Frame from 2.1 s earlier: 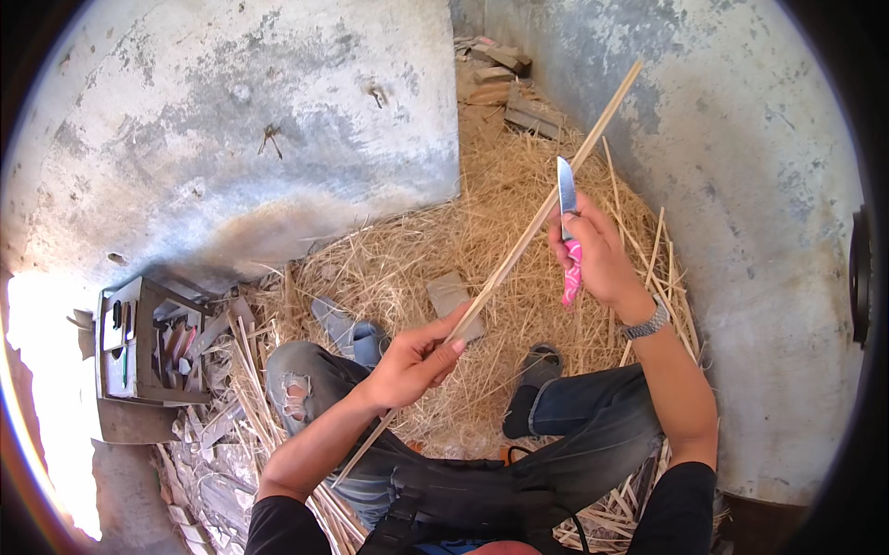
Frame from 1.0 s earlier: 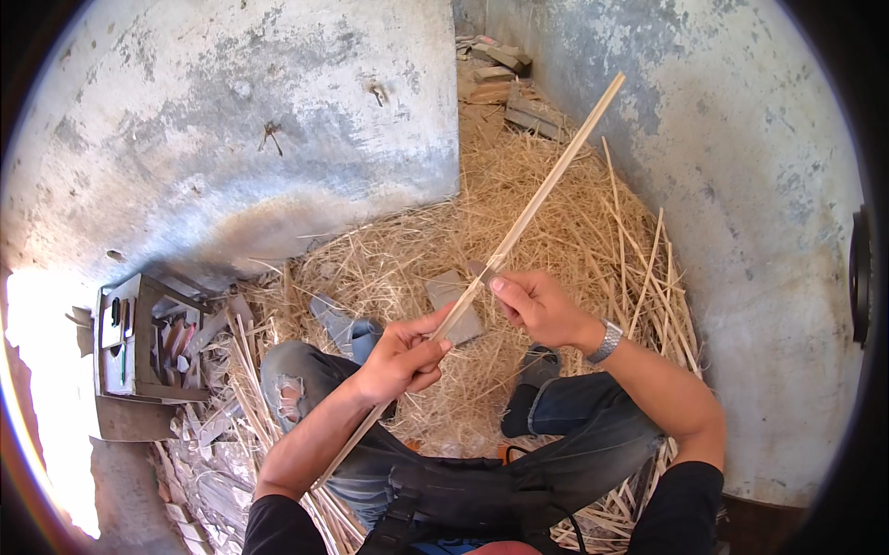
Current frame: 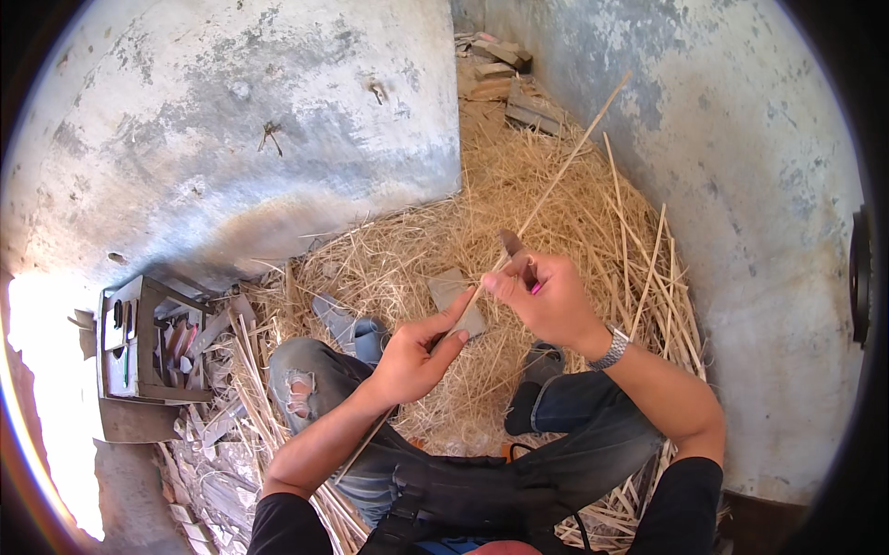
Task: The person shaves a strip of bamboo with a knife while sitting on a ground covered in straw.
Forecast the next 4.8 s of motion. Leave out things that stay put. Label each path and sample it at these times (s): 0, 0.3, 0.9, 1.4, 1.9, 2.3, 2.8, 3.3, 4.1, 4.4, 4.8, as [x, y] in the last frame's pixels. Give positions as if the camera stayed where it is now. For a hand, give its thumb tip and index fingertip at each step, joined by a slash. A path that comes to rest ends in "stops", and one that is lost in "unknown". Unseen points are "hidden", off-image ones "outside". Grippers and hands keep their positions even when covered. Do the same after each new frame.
long bamboo strip: [482, 286] [459, 281] [493, 284] [484, 280] [482, 280] [482, 288] [442, 266] [488, 279] [487, 286] [489, 279] [483, 274]
knife with pink handle: [525, 271] [523, 296] [565, 217] [502, 266] [501, 278] [522, 272] [535, 303] [547, 244] [522, 248] [535, 226] [483, 291]
left hand: [463, 334]/[468, 291] [448, 322]/[451, 282] [463, 342]/[476, 305] [454, 332]/[466, 296] [449, 333]/[464, 297] [461, 336]/[468, 305] [430, 300]/[438, 268] [459, 333]/[471, 295] [469, 336]/[480, 298] [465, 336]/[478, 297] [461, 327]/[472, 289]
right hand: [492, 283]/[521, 301] [496, 306]/[504, 310] [571, 208]/[573, 232] [514, 256]/[528, 281] [505, 272]/[516, 308] [501, 279]/[517, 295] [504, 333]/[519, 334] [508, 262]/[523, 255] [526, 243]/[528, 262] [526, 239]/[525, 254] [494, 276]/[503, 294]

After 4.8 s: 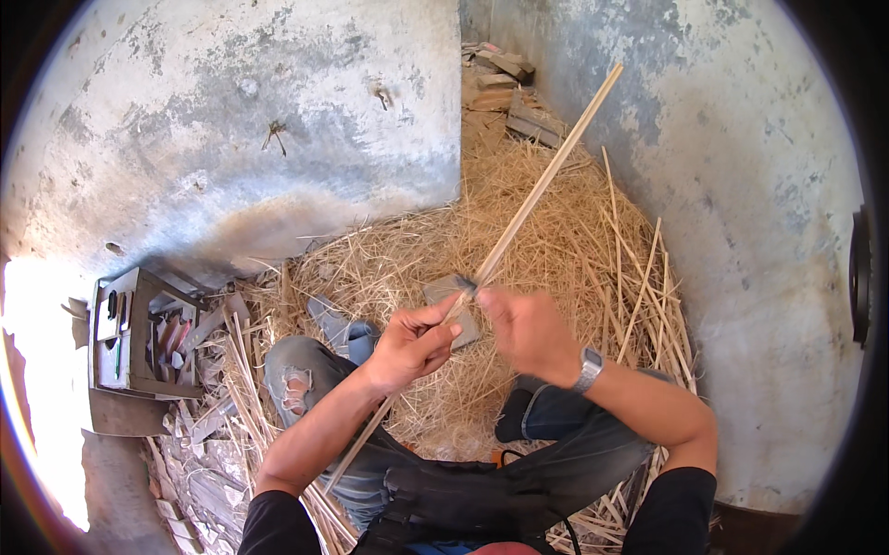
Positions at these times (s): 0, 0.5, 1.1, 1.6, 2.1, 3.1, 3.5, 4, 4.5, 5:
long bamboo strip: [481, 279] [477, 273] [477, 275] [474, 294] [485, 288] [477, 285] [469, 284] [455, 275] [463, 278] [459, 287]
knife with pink handle: [481, 296] [514, 244] [500, 278] [506, 286] [606, 178] [545, 208] [530, 218] [469, 289] [478, 290] [489, 316]
left hand: [458, 330]/[469, 293] [454, 328]/[467, 290] [455, 329]/[467, 292] [461, 334]/[460, 296] [459, 340]/[467, 318] [459, 336]/[463, 315] [456, 331]/[461, 312] [452, 318]/[454, 295] [451, 331]/[454, 304] [451, 325]/[444, 301]
right hand: [492, 281]/[500, 299] [505, 260]/[507, 280] [490, 287]/[496, 311] [481, 302]/[494, 308] [608, 174]/[596, 193] [544, 211]/[541, 233] [530, 219]/[526, 235] [476, 286]/[481, 296] [483, 286]/[479, 317] [469, 329]/[485, 332]

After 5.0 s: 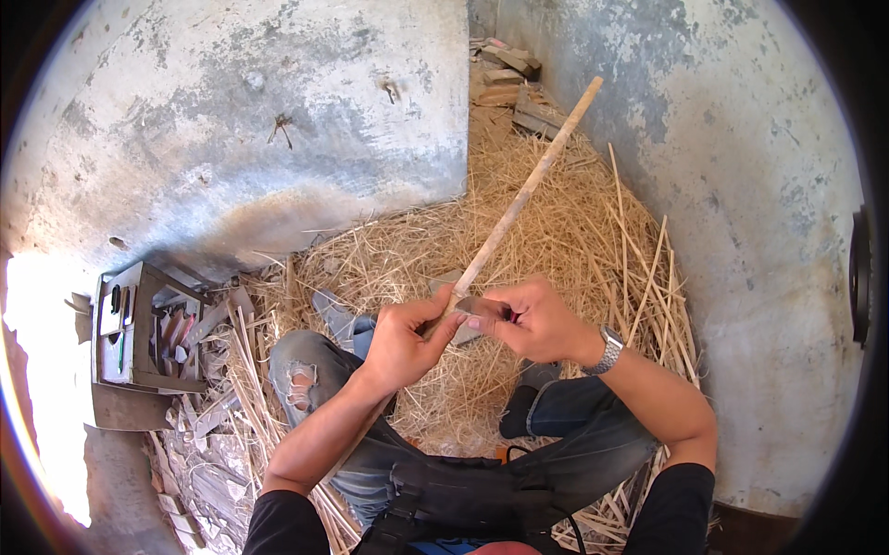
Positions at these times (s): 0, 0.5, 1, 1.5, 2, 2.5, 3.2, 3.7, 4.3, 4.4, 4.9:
long bamboo strip: [465, 282] [446, 269] [471, 279] [442, 269] [485, 287] [480, 291] [468, 284] [472, 281] [484, 292] [488, 294] [464, 309]
knife with pink handle: [496, 311] [524, 277] [496, 299] [488, 330] [558, 232] [542, 229] [504, 250] [479, 285] [539, 243] [554, 232] [505, 287]
left hand: [457, 320]/[450, 296] [437, 304]/[438, 285] [461, 320]/[459, 309] [437, 299]/[433, 279] [462, 329]/[473, 305] [464, 334]/[470, 301] [460, 331]/[464, 293] [470, 328]/[471, 293] [470, 338]/[476, 303] [469, 340]/[481, 307] [468, 324]/[480, 306]
right hand: [476, 324]/[491, 327] [497, 311]/[489, 304] [478, 307]/[479, 294] [476, 355]/[481, 348] [521, 239]/[519, 245] [531, 229]/[527, 251] [516, 246]/[518, 257] [478, 300]/[486, 303] [509, 252]/[511, 251] [520, 244]/[521, 245] [478, 297]/[489, 308]

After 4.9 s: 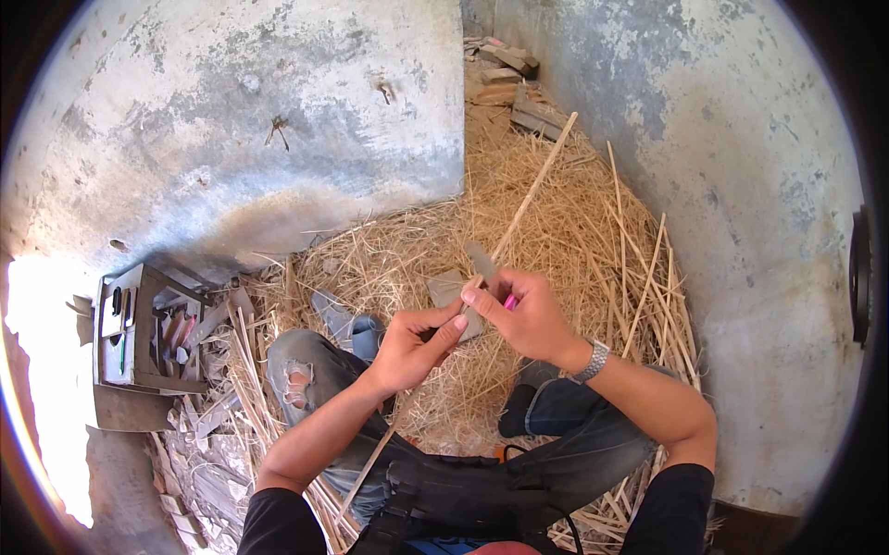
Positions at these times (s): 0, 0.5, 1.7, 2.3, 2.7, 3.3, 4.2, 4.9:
long bamboo strip: [458, 308] [451, 311] [459, 325] [469, 319] [465, 320] [450, 330] [445, 325] [443, 334]
knife with pink handle: [499, 286] [535, 240] [595, 189] [617, 190] [628, 191] [513, 276] [583, 191] [506, 276]
left hand: [463, 322]/[475, 305] [452, 316]/[469, 294] [452, 332]/[480, 314] [439, 338]/[469, 321] [450, 334]/[480, 319] [464, 324]/[480, 299] [454, 333]/[465, 302] [455, 337]/[458, 311]
right hand: [472, 295]/[484, 307] [529, 245]/[518, 262] [591, 182]/[595, 214] [602, 181]/[608, 216] [624, 173]/[604, 193] [515, 274]/[531, 291] [583, 193]/[593, 228] [517, 264]/[537, 277]

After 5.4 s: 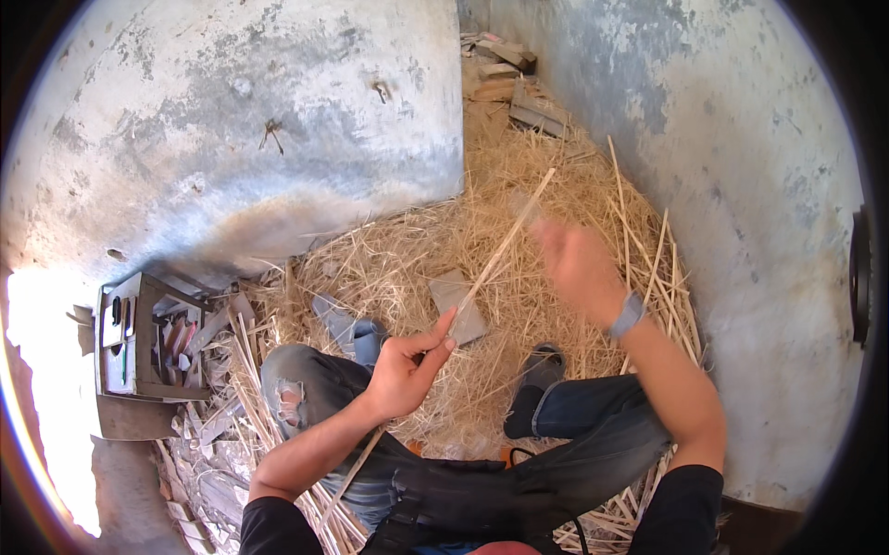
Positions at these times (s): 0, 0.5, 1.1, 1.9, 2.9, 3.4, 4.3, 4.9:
long bamboo strip: [442, 340] [456, 333] [451, 318] [450, 329] [462, 332] [482, 328] [474, 304] [491, 326]
knife with pink handle: [542, 225] [596, 208] [508, 265] [479, 297] [524, 258] [567, 206] [548, 237] [634, 198]
left hand: [454, 346]/[457, 316] [461, 340]/[477, 313] [451, 325]/[472, 297] [460, 325]/[478, 300] [466, 330]/[486, 308] [470, 354]/[488, 327] [462, 331]/[483, 308] [468, 361]/[488, 336]
right hand: [548, 227]/[562, 251] [599, 200]/[591, 220] [519, 265]/[528, 279] [494, 281]/[504, 293] [492, 278]/[513, 273] [569, 210]/[570, 242] [521, 247]/[524, 256] [614, 171]/[610, 201]

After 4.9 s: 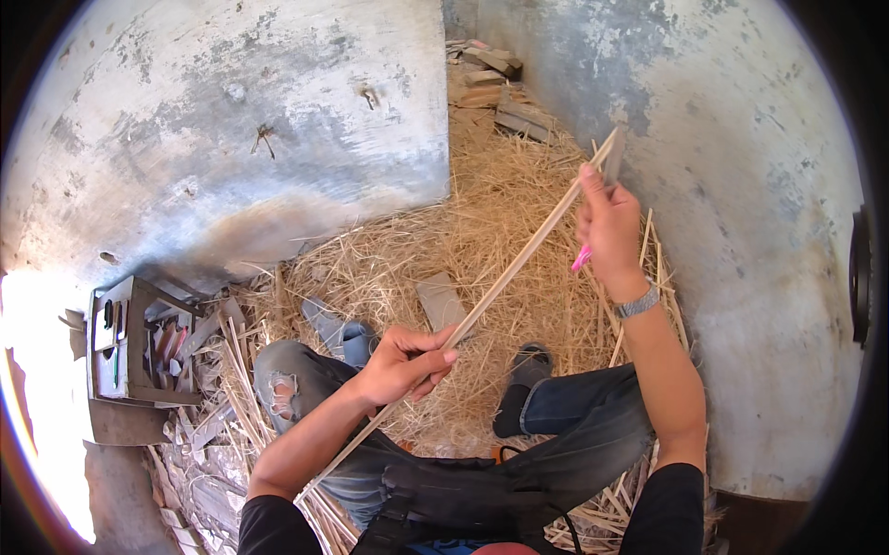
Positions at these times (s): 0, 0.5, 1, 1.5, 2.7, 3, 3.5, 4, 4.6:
long bamboo strip: [471, 319] [470, 342] [427, 344] [426, 346] [428, 348] [426, 345] [423, 340] [426, 348] [463, 326]
knife with pink handle: [606, 194] [616, 202] [485, 288] [582, 190] [515, 228] [491, 263] [477, 262] [498, 264] [589, 198]
left hand: [450, 354]/[469, 330] [463, 364]/[479, 331] [444, 326]/[457, 298] [435, 345]/[454, 310] [444, 339]/[456, 308] [440, 337]/[451, 305] [442, 331]/[454, 298] [447, 328]/[457, 298] [447, 358]/[462, 318]
right hand: [585, 169]/[583, 198] [583, 188]/[587, 211] [483, 291]/[496, 300] [578, 195]/[588, 219] [510, 238]/[520, 264] [498, 258]/[499, 277] [477, 277]/[475, 285] [477, 270]/[475, 269] [568, 193]/[560, 216]

